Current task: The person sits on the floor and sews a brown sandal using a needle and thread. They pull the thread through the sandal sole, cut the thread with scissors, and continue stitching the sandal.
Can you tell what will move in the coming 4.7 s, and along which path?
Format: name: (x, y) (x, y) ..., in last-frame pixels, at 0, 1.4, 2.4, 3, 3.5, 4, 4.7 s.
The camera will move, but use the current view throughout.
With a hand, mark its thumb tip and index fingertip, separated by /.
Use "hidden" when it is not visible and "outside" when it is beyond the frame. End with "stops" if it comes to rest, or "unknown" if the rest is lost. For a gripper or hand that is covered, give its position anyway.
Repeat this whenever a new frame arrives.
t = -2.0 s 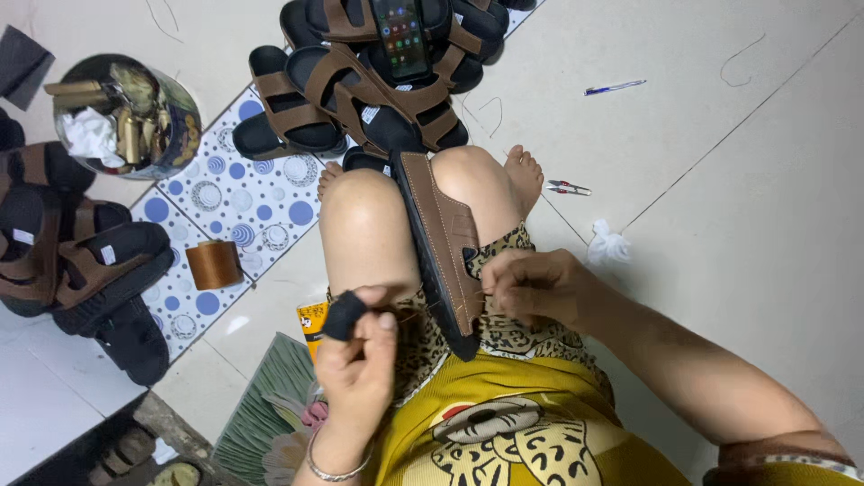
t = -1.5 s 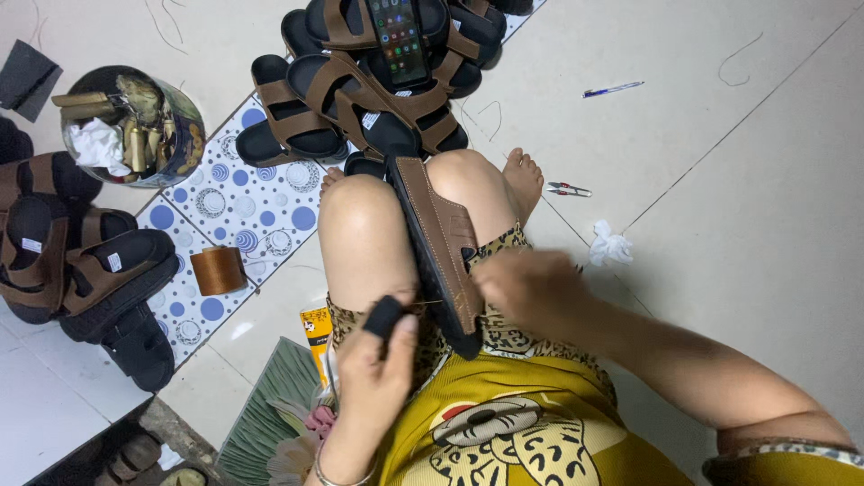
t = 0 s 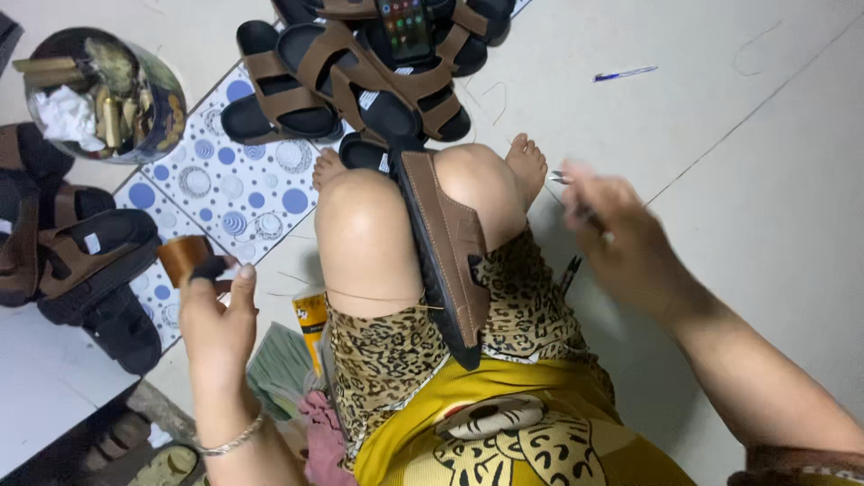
sewing awl needle: (594, 225) hidden (476, 298) (576, 278) (530, 274) hidden hidden
brown sewing thread: (378, 300) (434, 318) (428, 313) (491, 294) (435, 308) (455, 305) (448, 307)
left hand: (243, 268)/(223, 265) (461, 339)/(428, 271) (413, 365)/(429, 362) (424, 322)/(406, 296) (474, 353)/(472, 355) (399, 313)/(405, 285) (344, 231)/(356, 230)
right hand: (563, 212)/(561, 185) (518, 305)/(473, 292) (477, 306)/(464, 282) (558, 296)/(524, 264) (492, 295)/(495, 307) (592, 213)/(547, 227) (513, 320)/(502, 324)

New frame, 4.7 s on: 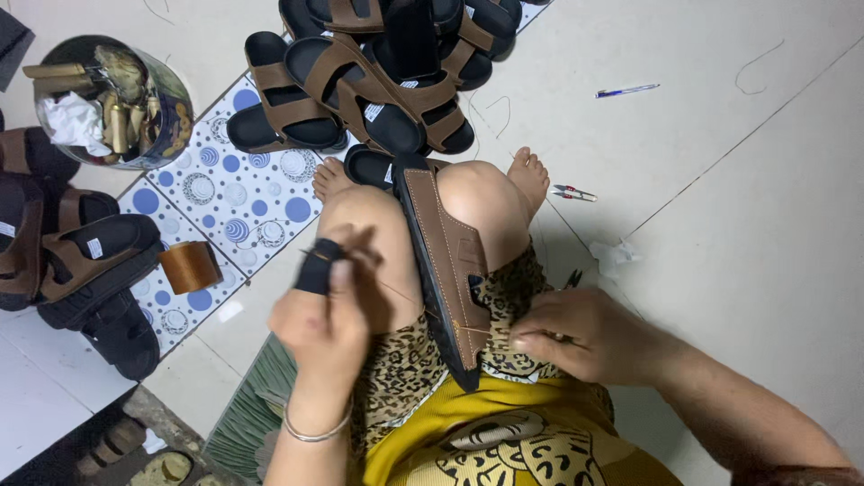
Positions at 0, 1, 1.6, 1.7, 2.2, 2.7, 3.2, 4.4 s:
brown sandal with black sole: (441, 270) (431, 283) (418, 307) (425, 315) (414, 327) (396, 343) (434, 321) (465, 314)
sewing awl needle: hidden (560, 261) (524, 334) (523, 342) (514, 387) (503, 439) (500, 366) hidden
brown sewing thread: (452, 323) (493, 265) hidden hidden hidden hidden hidden hidden
left hand: (351, 245)/(362, 243) (478, 338)/(411, 287) (432, 359)/(393, 307) (442, 373)/(402, 323) (436, 373)/(404, 402) (440, 387)/(409, 411) (466, 383)/(431, 357) (454, 407)/(433, 308)
right hand: (517, 338)/(505, 341) (529, 261)/(521, 231) (481, 340)/(476, 286) (446, 356)/(454, 309) (458, 326)/(446, 293) (459, 414)/(455, 367) (457, 377)/(460, 311) (518, 391)/(483, 366)

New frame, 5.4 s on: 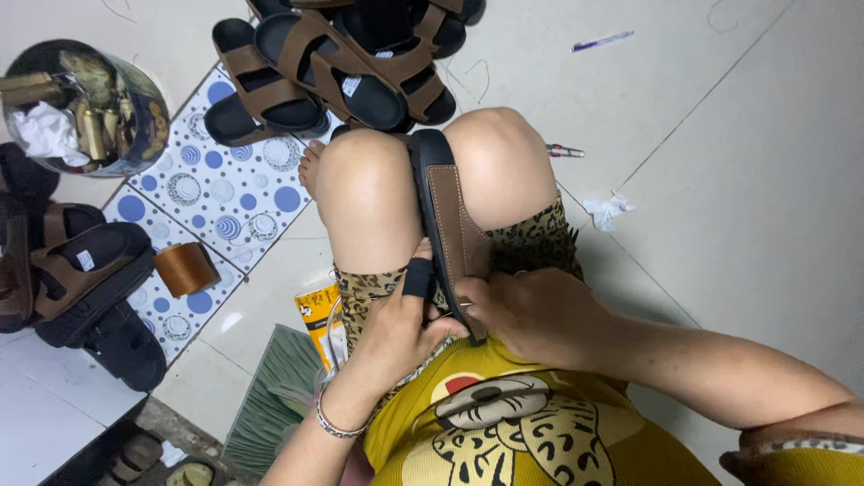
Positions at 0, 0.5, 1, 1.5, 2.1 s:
brown sandal with black sole: (450, 236) (459, 236) (471, 234) stops
sewing awl needle: (470, 305) (490, 302) (542, 296) (573, 290) (559, 289)
brown sewing thread: hidden (451, 310) (455, 302) (470, 295) (469, 298)
left hand: (470, 325)/(427, 238) (428, 317)/(435, 303) (412, 310)/(403, 282) (332, 273)/(284, 236) (498, 346)/(497, 348)
right hand: (478, 315)/(463, 289) (499, 311)/(485, 282) (561, 301)/(511, 277) (537, 309)/(520, 302) (520, 304)/(511, 312)

